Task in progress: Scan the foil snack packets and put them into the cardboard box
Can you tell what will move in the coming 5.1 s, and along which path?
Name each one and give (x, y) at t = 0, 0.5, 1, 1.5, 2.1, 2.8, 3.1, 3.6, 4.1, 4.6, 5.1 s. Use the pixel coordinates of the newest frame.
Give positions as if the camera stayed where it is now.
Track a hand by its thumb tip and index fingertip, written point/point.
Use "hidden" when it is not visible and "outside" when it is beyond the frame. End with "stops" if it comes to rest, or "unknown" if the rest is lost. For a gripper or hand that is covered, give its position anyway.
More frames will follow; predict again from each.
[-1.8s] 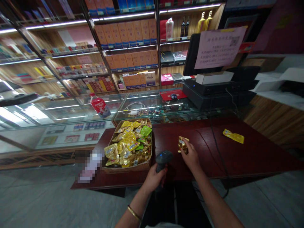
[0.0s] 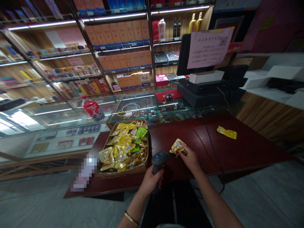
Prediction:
gold foil snack packet: (178, 147) (180, 146) (180, 147) (180, 147) (163, 140) (145, 151) stops
yellow foil snack packet: (227, 132) (227, 132) (227, 132) (227, 132) (227, 132) (227, 132) (227, 132) (209, 138) (200, 139) (181, 149) (183, 146)
right hand: (179, 151)/(178, 142) (183, 151)/(179, 142) (183, 151)/(184, 139) (182, 151)/(183, 139) (165, 143)/(169, 130) (186, 138)/(189, 133) (212, 133)/(223, 130) (198, 143)/(201, 137) (200, 141)/(205, 137) (182, 149)/(183, 142) (184, 148)/(190, 138)

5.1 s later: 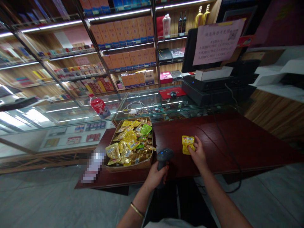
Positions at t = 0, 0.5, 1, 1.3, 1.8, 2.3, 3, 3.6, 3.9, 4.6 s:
black handheld barcode scanner: (164, 157) (165, 157) (165, 157) (164, 157) (164, 157) (166, 159) (172, 154) stops
left hand: (169, 166)/(168, 164) (169, 166)/(167, 164) (169, 166)/(168, 165) (169, 165)/(167, 164) (169, 166)/(167, 164) (170, 169)/(168, 167) (177, 165)/(174, 165) stops
right hand: (189, 145)/(195, 136) (189, 144)/(190, 137) (187, 147)/(187, 138) (187, 147)/(187, 138) (188, 145)/(194, 135) (187, 146)/(193, 136) (185, 145)/(190, 135) stops

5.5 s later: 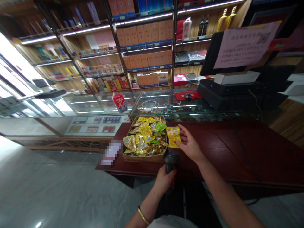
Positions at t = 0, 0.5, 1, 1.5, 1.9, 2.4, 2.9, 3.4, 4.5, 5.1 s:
black handheld barcode scanner: (171, 161) (171, 172) (180, 166) (225, 181) (229, 177) (227, 179) (220, 175) (216, 176) (211, 176) (211, 174)
gold foil snack packet: (162, 143) (162, 143) (162, 143) (162, 143) (162, 143) (161, 139) (181, 156) (180, 153) (180, 150) (181, 149)
yellow foil snack packet: (173, 136) (139, 133) (146, 133) stops
left hand: (177, 169)/(174, 170) (179, 171)/(176, 171) (193, 179)/(188, 168) (183, 174)/(183, 187) (144, 143)/(145, 133) (159, 137)/(160, 136) (183, 150)/(177, 144) (180, 150)/(180, 150) (185, 154)/(179, 142) (185, 154)/(178, 141)
right hand: (175, 141)/(178, 126) (138, 135)/(134, 126) (198, 176)/(196, 165) (222, 195)/(221, 189) (224, 185)/(224, 186) (221, 187)/(224, 188) (216, 184)/(215, 183) (212, 185)/(209, 184) (208, 184)/(208, 190) (207, 182)/(207, 186)

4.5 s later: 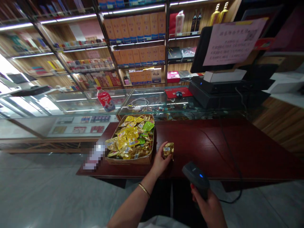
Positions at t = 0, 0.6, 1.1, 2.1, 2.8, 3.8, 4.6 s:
black handheld barcode scanner: (196, 177) (196, 175) (194, 174) (194, 174) (192, 172) (187, 163) (186, 161)
right hand: (192, 186)/(192, 190) (191, 184)/(191, 187) (190, 182)/(191, 189) (189, 184)/(188, 184) (187, 181)/(189, 188) (183, 172)/(184, 175) (182, 170)/(184, 169)

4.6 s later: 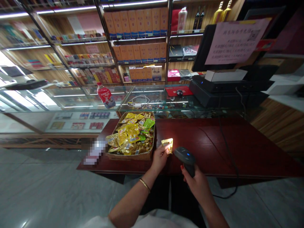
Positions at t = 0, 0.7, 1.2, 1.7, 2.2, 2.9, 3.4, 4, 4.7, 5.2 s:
black handheld barcode scanner: (185, 158) (183, 160) (202, 167) (207, 166) (195, 170) (201, 170) (194, 170) stops
gold foil snack packet: (168, 146) (167, 146) (182, 147) (194, 139) (207, 131) stops
yellow foil snack packet: (133, 131) (133, 131) (133, 131) (133, 131) (133, 129) (170, 145) (169, 144) stops
left hand: (168, 149)/(171, 144) (170, 151)/(170, 142) (181, 147)/(179, 139) unknown
right hand: (182, 166)/(183, 166) (181, 167)/(181, 168) (199, 176)/(199, 177) (204, 176)/(204, 178) (192, 181)/(194, 179) (197, 180)/(197, 181) (190, 178)/(191, 181) (190, 178)/(191, 183) stops

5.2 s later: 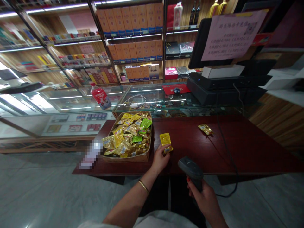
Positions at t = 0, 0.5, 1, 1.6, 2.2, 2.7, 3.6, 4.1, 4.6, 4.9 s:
black handheld barcode scanner: (191, 170) (202, 173) (212, 173) (192, 172) (194, 172) (200, 173) (192, 171) (194, 168) (189, 167) (186, 165)
yellow foil snack packet: (166, 142) (186, 139) (194, 134) (208, 128) stops
crinkled gold foil snack packet: hidden hidden hidden (125, 142) (123, 148) (171, 150) (166, 149) (166, 148) (165, 148) (163, 147)
left hand: (168, 153)/(171, 145) (189, 143)/(187, 136) unknown
right hand: (188, 179)/(188, 184) (199, 180)/(199, 187) (206, 181)/(206, 187) (189, 181)/(189, 184) (191, 182)/(191, 185) (195, 183)/(195, 186) (188, 181)/(187, 178) (190, 176)/(190, 176) (186, 177)/(186, 177) (183, 174)/(184, 178)

